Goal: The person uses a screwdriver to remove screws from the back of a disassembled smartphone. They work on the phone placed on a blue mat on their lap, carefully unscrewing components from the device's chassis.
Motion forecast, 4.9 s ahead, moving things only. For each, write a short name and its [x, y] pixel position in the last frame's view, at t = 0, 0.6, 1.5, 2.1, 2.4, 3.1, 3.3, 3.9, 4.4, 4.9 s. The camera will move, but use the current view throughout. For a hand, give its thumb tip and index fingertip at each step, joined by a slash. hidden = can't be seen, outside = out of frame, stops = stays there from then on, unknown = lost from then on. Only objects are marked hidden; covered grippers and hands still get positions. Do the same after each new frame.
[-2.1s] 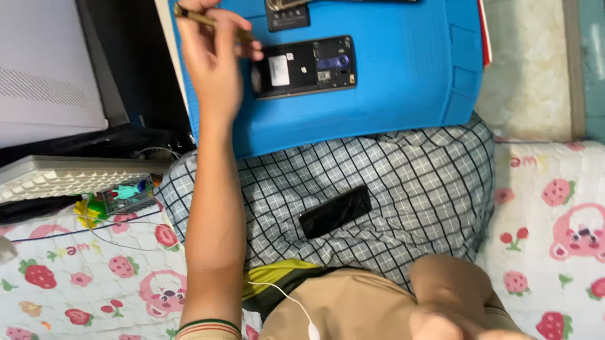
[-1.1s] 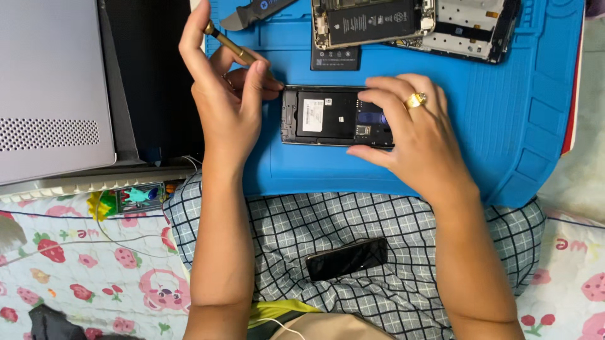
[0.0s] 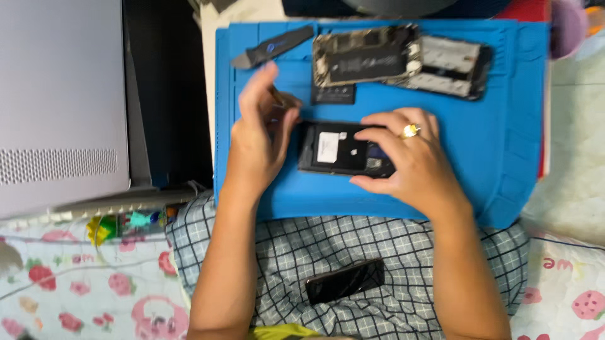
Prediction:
gold precision screwdriver: [282, 99] [297, 104] [292, 110] [271, 91] [252, 93] [265, 98] [278, 100] [293, 103] [302, 104] [317, 107]
left hand: [293, 113]/[272, 72] [298, 118]/[301, 81] [294, 116]/[298, 83] [285, 103]/[256, 68] [268, 95]/[252, 92] [273, 100]/[246, 82] [290, 103]/[259, 77] [303, 107]/[276, 74] [306, 113]/[294, 78] [316, 113]/[320, 81]

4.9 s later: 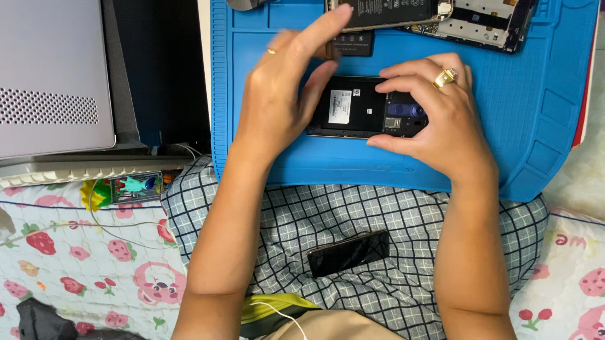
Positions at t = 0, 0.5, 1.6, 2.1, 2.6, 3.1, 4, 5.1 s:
gold precision screwdriver: [330, 49] [325, 47] [238, 24] [329, 45] [271, 56] [302, 65] [316, 69] [295, 55]
left hand: [328, 59]/[336, 11] [327, 63]/[329, 9] [261, 27]/[242, 14] [340, 60]/[307, 5] [289, 59]/[251, 7] [313, 79]/[297, 24] [325, 78]/[331, 37] [304, 66]/[276, 12]
right hand: [363, 139]/[379, 89] [363, 140]/[379, 89] [364, 141]/[382, 85] [367, 144]/[388, 77] stops

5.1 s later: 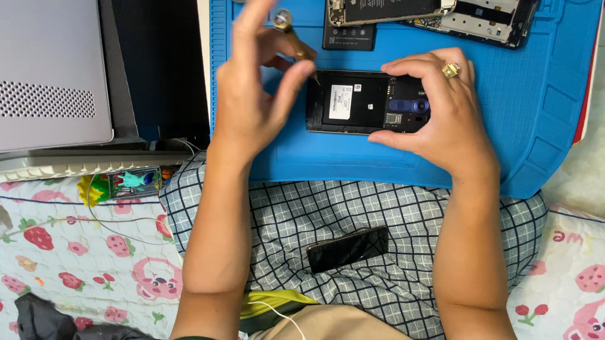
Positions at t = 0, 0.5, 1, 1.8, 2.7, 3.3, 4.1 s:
gold precision screwdriver: [299, 47] [288, 44] [300, 52] [280, 37] [250, 33] [286, 50] [311, 67]
left hand: [308, 58]/[281, 2] [301, 50]/outside [312, 63]/[290, 7] [293, 43]/[259, 11] [266, 32]/[241, 19] [301, 56]/[271, 9] [309, 72]/[316, 37]

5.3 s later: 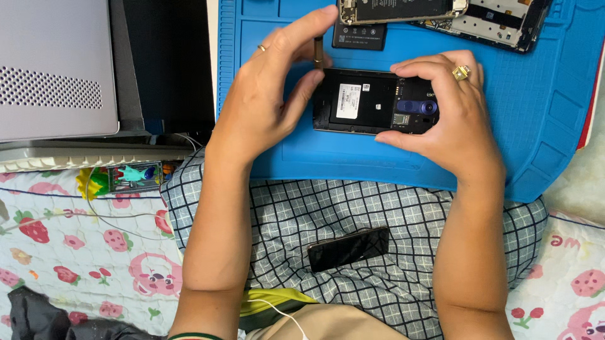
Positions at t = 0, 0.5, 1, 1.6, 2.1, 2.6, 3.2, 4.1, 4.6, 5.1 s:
gold precision screwdriver: [320, 55] [376, 99] [384, 77] [301, 50] [303, 52] [301, 51] [334, 68] [291, 50] [258, 25] [246, 35]
left hand: [321, 69]/[326, 18] [341, 82]/[351, 70] [381, 87]/[364, 89] [312, 64]/[287, 8] [315, 69]/[296, 11] [314, 66]/[288, 10] [343, 72]/[313, 17] [295, 41]/[270, 8] [260, 12]/[251, 8] [256, 22]/[235, 20]
right hand: [374, 137]/[401, 75] [372, 138]/[401, 75] [373, 133]/[402, 73] [374, 138]/[401, 73] [374, 138]/[401, 74] [374, 136]/[402, 75] [367, 117]/[384, 84] [379, 104]/[409, 63] [351, 143]/[370, 77] [351, 139]/[376, 76]

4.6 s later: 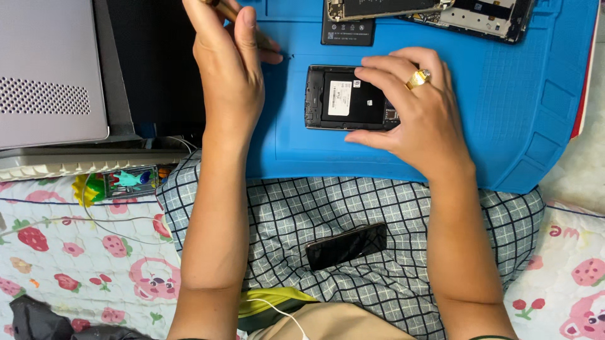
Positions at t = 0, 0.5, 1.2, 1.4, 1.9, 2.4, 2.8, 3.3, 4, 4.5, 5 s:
gold precision screwdriver: [242, 23] [229, 33] [298, 61] [305, 63] [314, 73] [321, 69] [316, 64] [286, 43] [231, 26] [307, 73] hidden
left hand: [243, 9]/[235, 5] [238, 19]/[218, 18] [316, 73]/[288, 23] [318, 78]/[299, 26] [325, 82]/[325, 49] [319, 71]/[332, 35] [313, 72]/[324, 28] [299, 56]/[265, 4] [244, 24]/[224, 12] [318, 86]/[308, 34] [323, 104]/[344, 89]
right hand: [344, 139]/[359, 71] [344, 135]/[365, 70] [354, 128]/[378, 69] stops

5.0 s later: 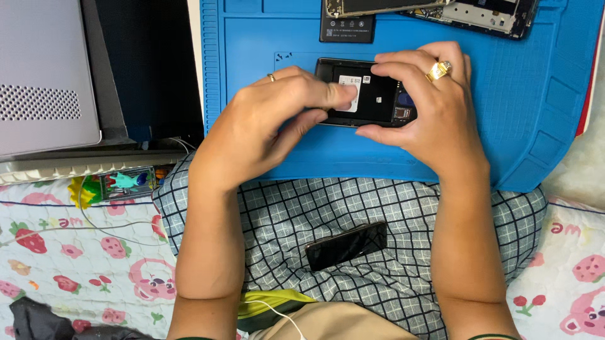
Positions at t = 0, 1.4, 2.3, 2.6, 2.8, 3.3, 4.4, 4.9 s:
gold precision screwdriver: hidden [283, 53] [243, 40] [309, 79] [309, 79] [315, 94] [312, 96] [319, 92]
left hand: [322, 106]/[344, 91] [300, 66]/[270, 14] [265, 44]/[235, 11] [317, 93]/[312, 42] [317, 93]/[312, 45] [315, 103]/[327, 72] [329, 102]/[322, 75] [320, 92]/[329, 71]

